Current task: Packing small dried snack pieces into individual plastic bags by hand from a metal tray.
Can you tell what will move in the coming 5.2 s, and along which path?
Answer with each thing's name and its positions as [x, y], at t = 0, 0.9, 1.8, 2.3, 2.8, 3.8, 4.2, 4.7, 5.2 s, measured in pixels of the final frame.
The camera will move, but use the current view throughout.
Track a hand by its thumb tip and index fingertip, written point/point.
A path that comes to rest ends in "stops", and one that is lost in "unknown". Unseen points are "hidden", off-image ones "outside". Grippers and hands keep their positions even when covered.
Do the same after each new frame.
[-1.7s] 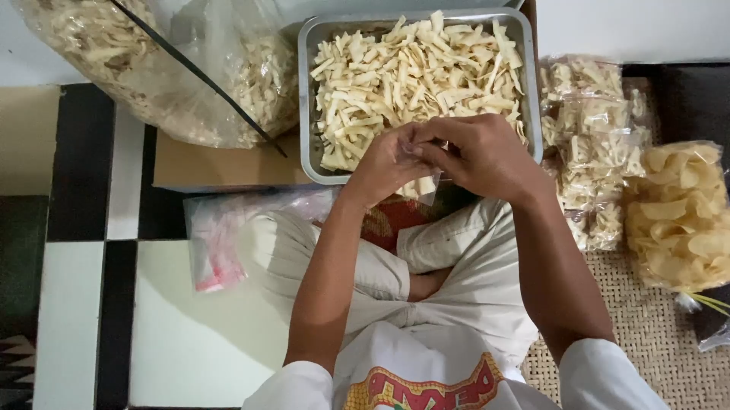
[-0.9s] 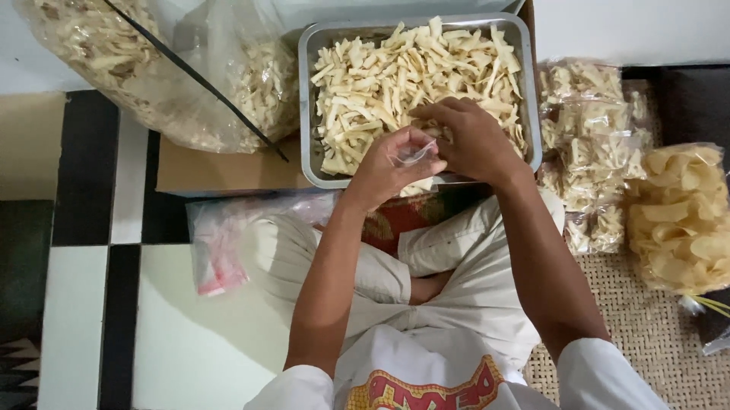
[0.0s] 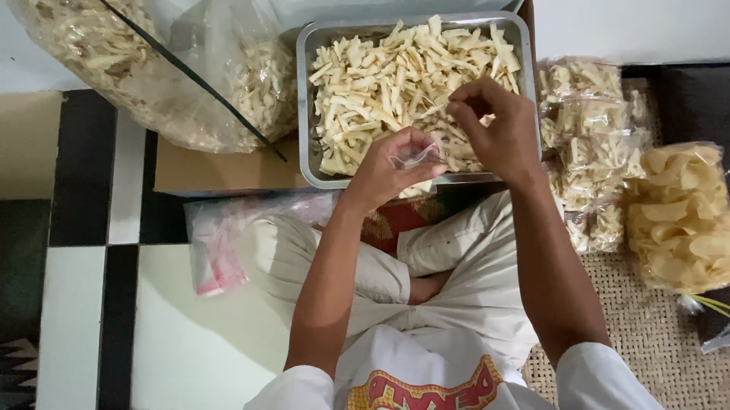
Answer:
pale dried snack piece: hidden hidden hidden hidden [426, 121] [412, 153] [413, 150] hidden hidden
left hand: [442, 173]/[435, 150] [438, 174]/[435, 149] [439, 173]/[434, 150] [441, 175]/[435, 152] [438, 173]/[434, 129] [431, 170]/[435, 145] [432, 169]/[434, 143] [436, 166]/[436, 143] [439, 167]/[433, 165]
right hand: [450, 105]/[451, 102] [445, 107]/[437, 104] [445, 137]/[444, 120] [450, 121]/[445, 111] [434, 124]/[441, 110] [418, 136]/[419, 150] [428, 128]/[420, 140] [423, 145]/[425, 161] [424, 142]/[426, 142]

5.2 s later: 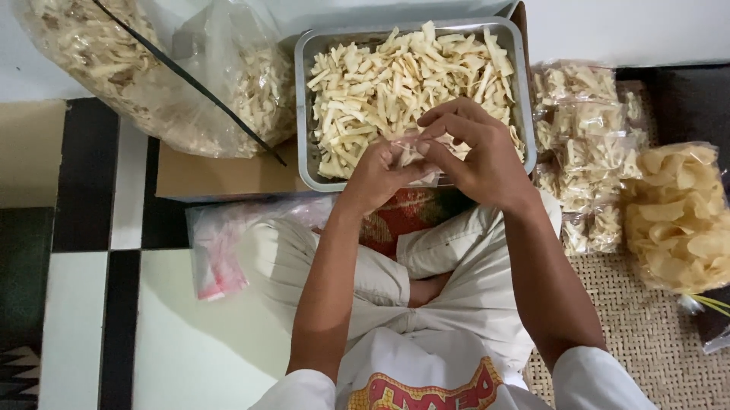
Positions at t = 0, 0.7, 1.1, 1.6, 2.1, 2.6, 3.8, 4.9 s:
small clear zip bag of snack pieces: [414, 161] [416, 174] [415, 166] [415, 167] [416, 168] [415, 170] [419, 178] [410, 156]
pale dried snack piece: hidden hidden hidden hidden [436, 115] [412, 126] [401, 161] hidden
left hand: [435, 168]/[428, 167] [430, 176]/[432, 152] [431, 164]/[428, 144] [433, 163]/[429, 145] [430, 168]/[427, 150] [436, 166]/[426, 153] [431, 165]/[427, 151] [425, 158]/[424, 139]
right hand: [419, 144]/[421, 144] [417, 145]/[418, 150] [452, 118]/[452, 114] [438, 132]/[440, 126] [441, 109]/[448, 101] [423, 116]/[425, 104] [411, 154]/[414, 151] [418, 141]/[420, 146]

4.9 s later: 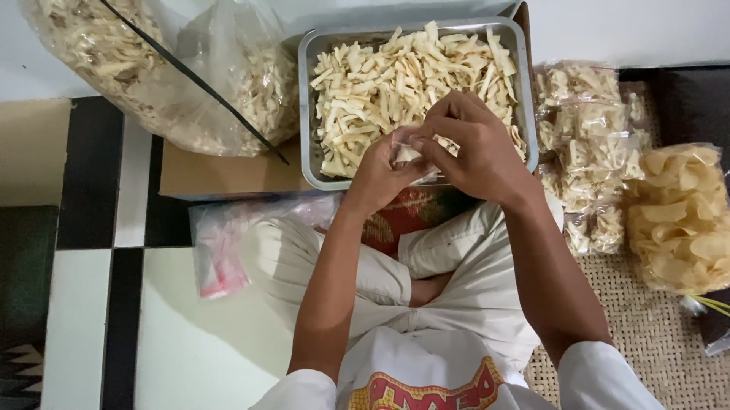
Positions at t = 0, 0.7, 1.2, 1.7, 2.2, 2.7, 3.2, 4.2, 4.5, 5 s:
left hand: [426, 159]/[426, 139] [439, 172]/[429, 131] [442, 168]/[434, 145] [437, 166]/[429, 132] [436, 167]/[431, 141] [432, 172]/[426, 135] [438, 175]/[434, 152] [427, 159]/[432, 146] [422, 151]/[429, 139] [433, 172]/[430, 141]
right hand: [419, 141]/[422, 146] [456, 102]/[458, 106] [451, 135]/[455, 126] [452, 135]/[454, 126] [466, 98]/[468, 94] [457, 105]/[474, 95] [428, 131]/[428, 128] [434, 158]/[429, 136] [439, 149]/[432, 135] [442, 130]/[443, 125]

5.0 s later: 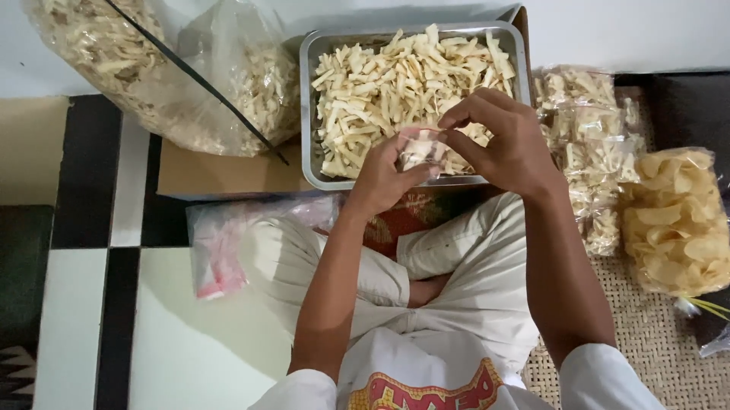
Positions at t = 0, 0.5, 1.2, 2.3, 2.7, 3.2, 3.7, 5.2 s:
right hand: [444, 130]/[445, 124] [439, 127]/[446, 126] [440, 141]/[440, 133] [440, 133]/[439, 133] [435, 136]/[432, 142] [455, 158]/[457, 150] [447, 152]/[451, 149] [469, 102]/[471, 102]

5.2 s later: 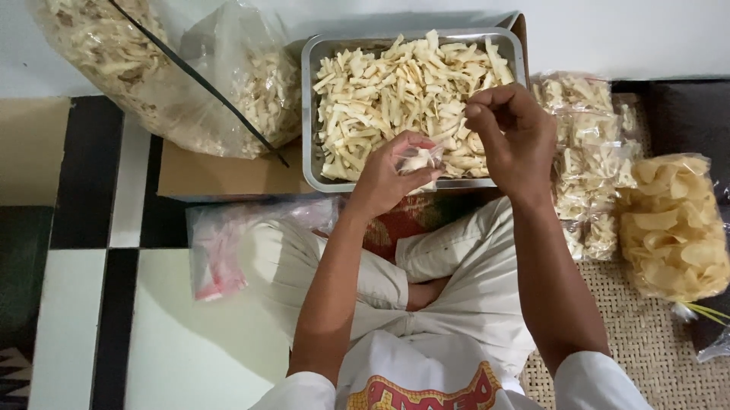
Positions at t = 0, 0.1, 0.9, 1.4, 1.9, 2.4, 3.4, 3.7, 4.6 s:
left hand: [439, 175]/[432, 145] [438, 174]/[432, 145] [429, 173]/[428, 149] [426, 153]/[425, 142] [419, 143]/[419, 134] [413, 138]/[415, 137] [427, 147]/[419, 137] stops
right hand: [471, 105]/[473, 105] [463, 108]/[466, 108] [426, 155]/[430, 146] [442, 139]/[445, 140] [440, 143]/[440, 145] [440, 144]/[440, 146] [436, 152]/[440, 154] [437, 152]/[442, 155] [432, 158]/[437, 156]

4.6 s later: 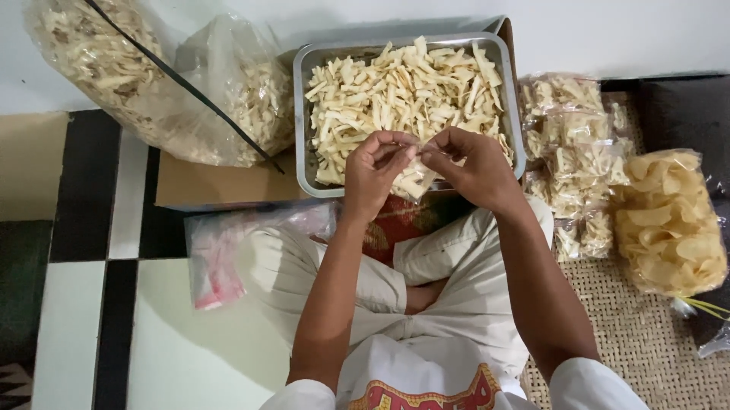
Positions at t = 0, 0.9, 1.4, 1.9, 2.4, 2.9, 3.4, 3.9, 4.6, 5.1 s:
small clear zip bag of snack pieces: [414, 174] [414, 174] [410, 160] [418, 136] [449, 134] [544, 180] [597, 216] [584, 222] [586, 248] [586, 248]
left hand: [414, 152]/[410, 141] [417, 151]/[412, 141] [401, 138]/[395, 128] [419, 148]/[404, 133] [419, 150]/[420, 136] [456, 208]/[456, 215] [439, 230]/[439, 238] [427, 231]/[423, 239] [406, 231]/[413, 243] [379, 236]/[391, 248]
right hand: [423, 161]/[428, 159] [423, 158]/[429, 159] [411, 189]/[419, 159] [418, 169]/[435, 149] [456, 165]/[464, 159] [550, 204]/[553, 197] [611, 231]/[604, 233] [598, 234]/[598, 238] [559, 227]/[555, 226] [433, 236]/[429, 238]

